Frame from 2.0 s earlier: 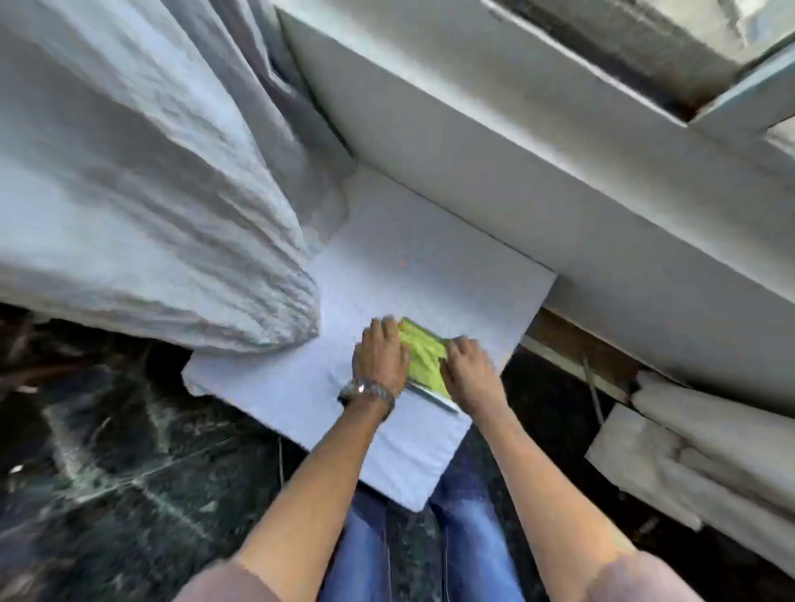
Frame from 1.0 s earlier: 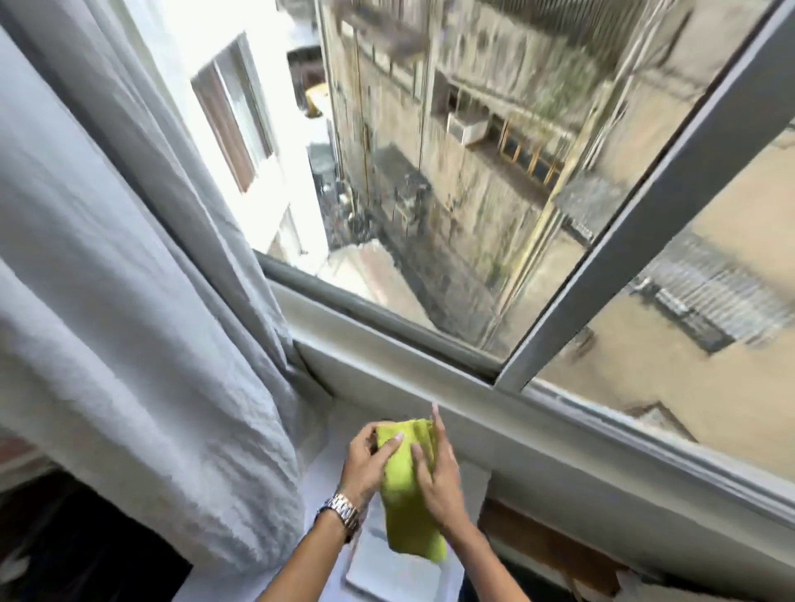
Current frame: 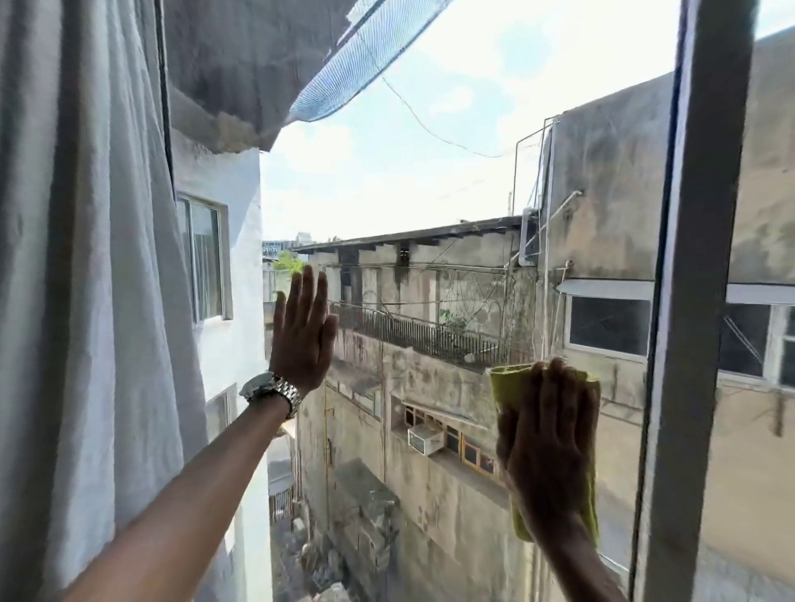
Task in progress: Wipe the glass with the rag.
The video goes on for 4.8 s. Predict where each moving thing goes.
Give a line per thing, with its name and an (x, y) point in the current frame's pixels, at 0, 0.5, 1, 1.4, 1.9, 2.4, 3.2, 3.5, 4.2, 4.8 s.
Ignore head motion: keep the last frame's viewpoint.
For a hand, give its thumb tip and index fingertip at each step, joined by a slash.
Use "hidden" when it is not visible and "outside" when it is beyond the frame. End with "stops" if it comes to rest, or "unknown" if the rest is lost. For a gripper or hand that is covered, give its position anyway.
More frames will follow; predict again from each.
yellow-green rag: (544, 447) (414, 450) (453, 329) (442, 464) (474, 298) (393, 449) (405, 314) (397, 452) (454, 316) (395, 381)
left hand: (331, 316)/(320, 275) (319, 317)/(313, 278) (318, 316)/(309, 278) (316, 319)/(310, 279) (315, 316)/(302, 277) (311, 315)/(303, 277) stops
right hand: (515, 402)/(546, 369) (366, 437)/(370, 395) (418, 294)/(448, 254) (395, 466)/(389, 421) (430, 264)/(463, 219) (352, 449)/(344, 405) (368, 299)/(379, 260) (362, 443)/(362, 402) (415, 287)/(440, 241) (357, 370)/(368, 325)

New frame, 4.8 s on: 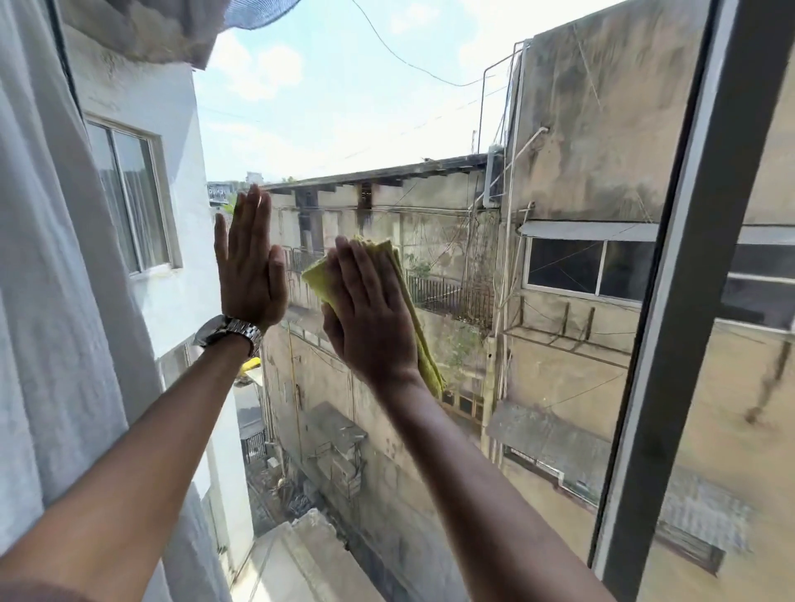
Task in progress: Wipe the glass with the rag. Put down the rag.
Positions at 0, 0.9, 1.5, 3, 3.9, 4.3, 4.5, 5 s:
yellow-green rag: (375, 313) (451, 193) (466, 337) (397, 223) (407, 398) (401, 434) (382, 543) outside
left hand: (271, 244)/(258, 196) (273, 247)/(257, 201) (272, 246)/(259, 199) (272, 247)/(261, 202) (273, 245)/(258, 202) (411, 460)/(354, 415) (389, 565)/(354, 514) outside
right hand: (333, 303)/(342, 252) (408, 156)/(465, 103) (424, 368)/(447, 322) (349, 233)/(375, 178) (421, 439)/(378, 401) (444, 461)/(452, 437) (433, 567)/(432, 537) outside

